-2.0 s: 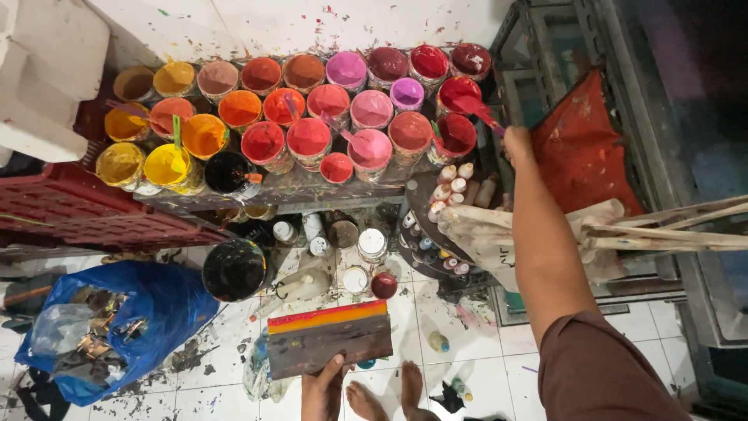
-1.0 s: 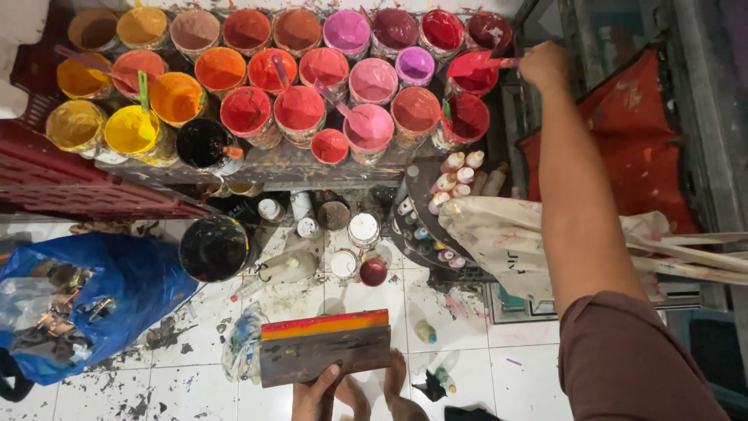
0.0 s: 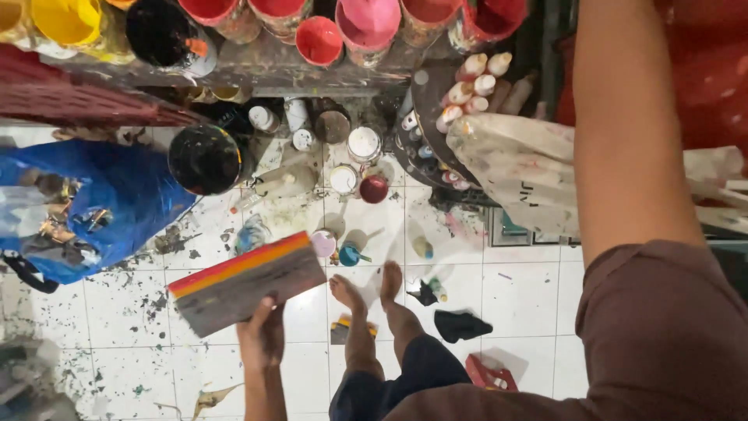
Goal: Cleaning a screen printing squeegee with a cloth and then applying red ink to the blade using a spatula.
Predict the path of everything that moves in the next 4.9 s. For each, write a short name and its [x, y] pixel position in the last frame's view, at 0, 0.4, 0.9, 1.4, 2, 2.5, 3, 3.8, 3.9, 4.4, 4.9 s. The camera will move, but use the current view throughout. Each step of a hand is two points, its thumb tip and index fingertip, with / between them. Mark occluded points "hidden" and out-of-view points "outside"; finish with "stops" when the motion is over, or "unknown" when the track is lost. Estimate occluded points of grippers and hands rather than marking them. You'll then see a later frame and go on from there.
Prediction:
squeegee with orange blade: [247, 284] [246, 302] [306, 250] [319, 190] [403, 27] [387, 11] [391, 26] [215, 12] [196, 19] [163, 38] [178, 56]
red spatula with purple handle: outside outside outside outside outside outside outside outside [485, 29] [476, 58] [470, 60]
left hand: [273, 300]/[250, 275] [271, 318]/[242, 293] [332, 267]/[314, 252] [339, 197]/[314, 186] [428, 36]/[404, 37] [414, 19]/[390, 21] [414, 40]/[396, 37] [241, 60]/[210, 42] [225, 66]/[180, 38] [210, 106]/[133, 67] [234, 123]/[154, 82]

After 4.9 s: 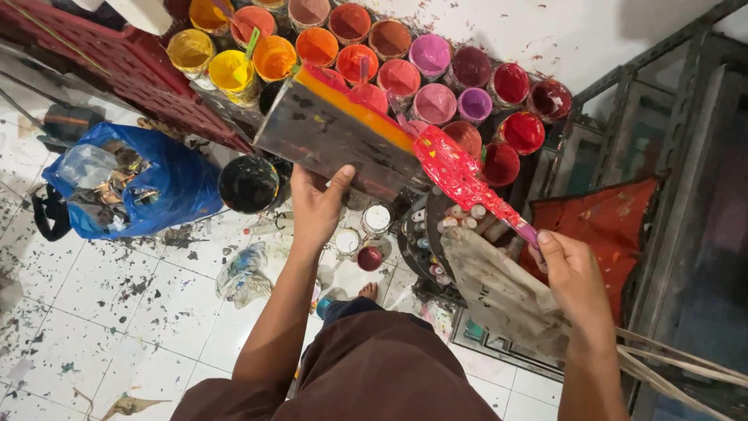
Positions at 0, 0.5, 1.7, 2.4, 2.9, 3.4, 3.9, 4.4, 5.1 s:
squeegee with orange blade: [339, 134] [353, 141] [351, 155] [387, 176] [392, 183] [392, 186] [375, 174] [305, 178] [314, 186]
red spatula with purple handle: [470, 185] [469, 185] [469, 190] [467, 191] [468, 192] [467, 191] [490, 197] [465, 232] [458, 234]
left hand: [348, 171]/[321, 140] [360, 178]/[336, 149] [363, 188]/[338, 164] [395, 206]/[381, 188] [399, 212]/[384, 198] [399, 215]/[390, 199] [376, 200]/[364, 181] [304, 192]/[292, 169] [317, 198]/[306, 179]
right hand: [542, 229]/[537, 270] [543, 230]/[539, 270] [546, 239]/[546, 274] [544, 241]/[541, 276] [549, 243]/[543, 280] [551, 244]/[546, 283] [580, 254]/[575, 290] [557, 258]/[560, 288] [546, 259]/[556, 293]

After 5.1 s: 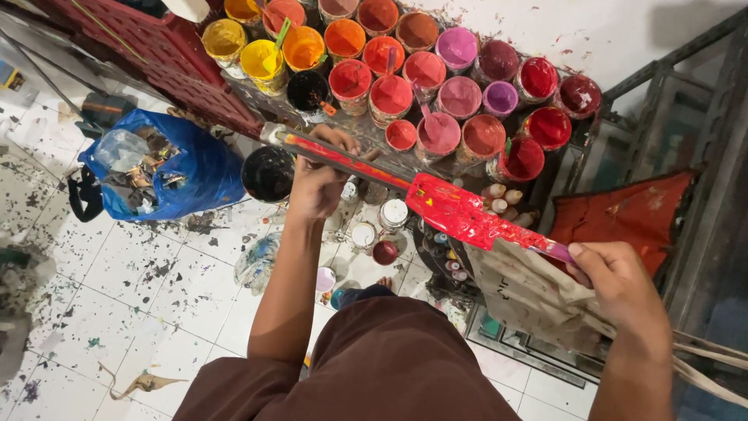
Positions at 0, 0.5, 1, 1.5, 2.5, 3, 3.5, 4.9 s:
squeegee with orange blade: [345, 163] [354, 167] [370, 168] [385, 182] [543, 93] [538, 112] [543, 109] [444, 156]
red spatula with purple handle: [482, 220] [477, 219] [478, 218] [473, 211] [587, 141] [570, 154] [570, 155] hidden
left hand: [347, 174]/[338, 155] [359, 183]/[354, 160] [375, 186]/[378, 163] [388, 195]/[387, 189] [528, 103]/[534, 90] [536, 111]/[541, 108] [540, 102]/[543, 101] [430, 154]/[431, 143]
right hand: [572, 246]/[581, 280] [568, 245]/[574, 282] [568, 243]/[582, 280] [557, 239]/[569, 278] [600, 170]/[603, 177] [574, 190]/[579, 188] [582, 183]/[575, 191] [570, 131]/[599, 112]

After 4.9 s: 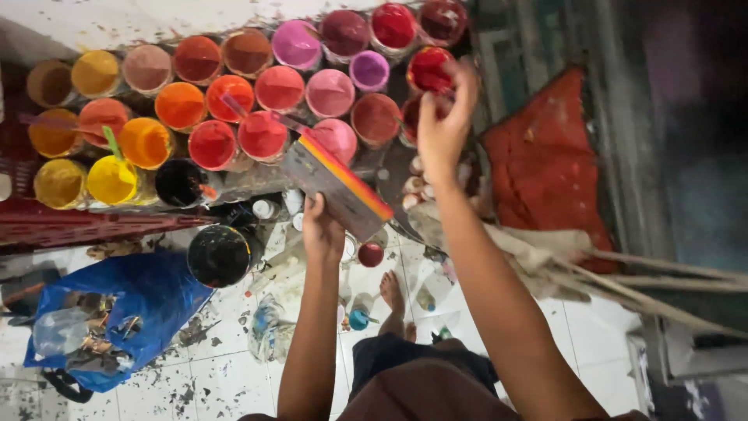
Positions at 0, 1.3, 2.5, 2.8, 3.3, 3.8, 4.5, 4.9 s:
squeegee with orange blade: [338, 185] [309, 275] [320, 256] [323, 252] [315, 241] [231, 224] [235, 254] [271, 247]
red spatula with purple handle: hidden hidden [458, 95] [465, 97] [445, 39] [396, 211] [366, 236] [365, 222]
left hand: [322, 194]/[318, 179] [293, 280]/[288, 264] [299, 257]/[298, 241] [299, 254]/[301, 239] [289, 244]/[285, 226] [197, 246]/[188, 213] [207, 273]/[190, 227] [243, 261]/[224, 220]
right hand: [433, 100]/[446, 69] [445, 97]/[461, 97] [484, 115]/[486, 121] [494, 110]/[497, 118] [479, 87]/[464, 103] [485, 261]/[473, 249] [470, 280]/[458, 262] [474, 272]/[464, 253]

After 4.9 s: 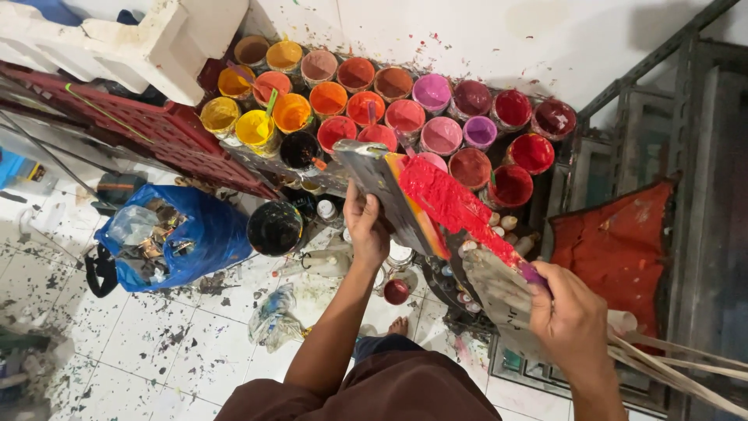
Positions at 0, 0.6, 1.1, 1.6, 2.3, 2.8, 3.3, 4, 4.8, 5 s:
squeegee with orange blade: [392, 199] [362, 182] [360, 162] [375, 162] [486, 120] [510, 149] [512, 142] [456, 156] [406, 321] [431, 360]
red spatula with purple handle: [464, 214] [488, 217] [420, 234] [413, 216] [554, 153] [539, 189] [544, 207] hidden hidden hidden
left hand: [373, 196]/[367, 167] [346, 163]/[387, 145] [349, 158]/[403, 134] [392, 162]/[401, 175] [485, 130]/[473, 114] [510, 150]/[517, 144] [515, 135]/[518, 135] [446, 139]/[439, 135] [394, 305]/[427, 324] [425, 352]/[441, 366]
right hand: [539, 285]/[535, 268] [557, 297]/[546, 280] [501, 294]/[494, 276] [493, 281]/[488, 262] [572, 184]/[557, 191] [555, 219]/[547, 228] [559, 224]/[553, 236] [532, 162]/[572, 146] outside outside

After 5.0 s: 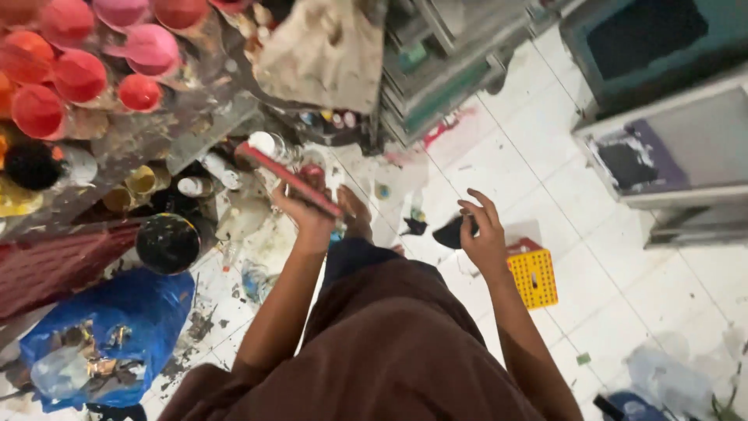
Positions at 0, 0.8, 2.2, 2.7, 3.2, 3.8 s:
squeegee with orange blade: [290, 180] [470, 202] [691, 57] [668, 185] [614, 224] [487, 214]
left hand: [278, 180]/[301, 175] [464, 210]/[447, 184] [737, 75]/[694, 88] [723, 203]/[686, 210] [633, 247]/[609, 247] [489, 235]/[480, 231]
right hand: [468, 219]/[459, 205] [542, 278]/[556, 260] [714, 33]/[701, 26] [668, 137]/[646, 138] [624, 188]/[611, 184] [508, 194]/[503, 190]

